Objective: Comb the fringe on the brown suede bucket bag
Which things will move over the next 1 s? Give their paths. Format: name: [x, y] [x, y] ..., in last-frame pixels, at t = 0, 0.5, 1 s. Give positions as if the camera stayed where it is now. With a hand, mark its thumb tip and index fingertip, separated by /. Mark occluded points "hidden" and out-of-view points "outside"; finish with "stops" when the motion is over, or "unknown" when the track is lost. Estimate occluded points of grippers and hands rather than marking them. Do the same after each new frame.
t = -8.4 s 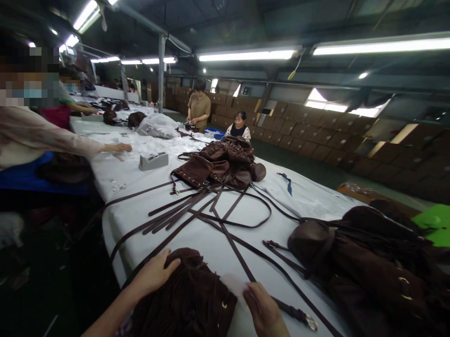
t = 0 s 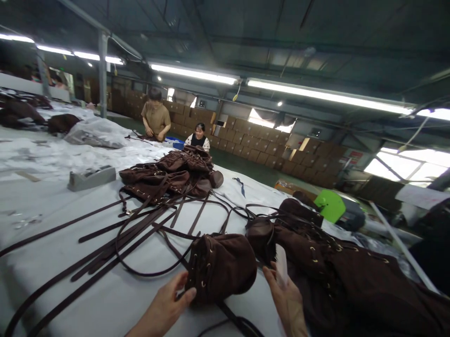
brown suede fringed bucket bag: [221, 268] [198, 286] [155, 312]
translucent white plastic comb: [281, 266] [246, 278] [208, 291]
left hand: [193, 290]/[191, 274] [182, 261]/[184, 275] [129, 329]/[137, 310]

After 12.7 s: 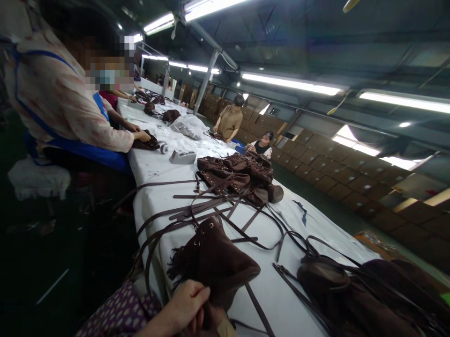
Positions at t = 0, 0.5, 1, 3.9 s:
brown suede fringed bucket bag: [211, 264] [212, 268] [212, 272] [245, 283]

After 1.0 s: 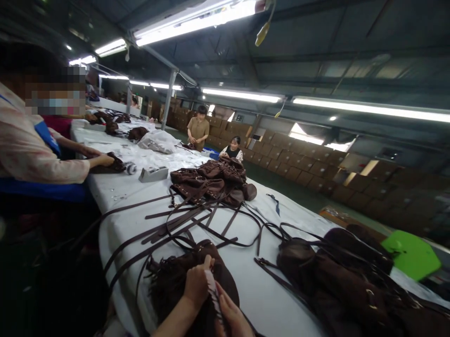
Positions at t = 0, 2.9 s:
brown suede fringed bucket bag: [191, 286] [216, 284]
left hand: [209, 263]/[210, 265] [231, 259]/[223, 275]

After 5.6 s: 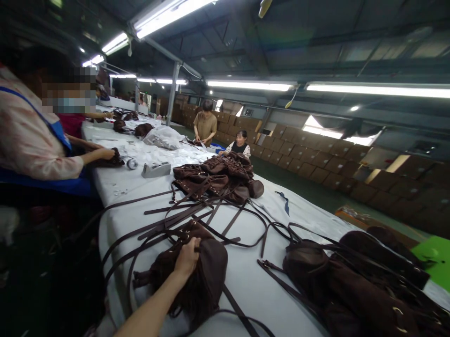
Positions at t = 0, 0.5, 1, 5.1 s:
brown suede fringed bucket bag: [193, 271] [182, 267] [189, 277] [181, 257]
left hand: [201, 241]/[201, 249] [187, 268]/[184, 269] [191, 260]/[188, 256] [160, 229]/[158, 224]

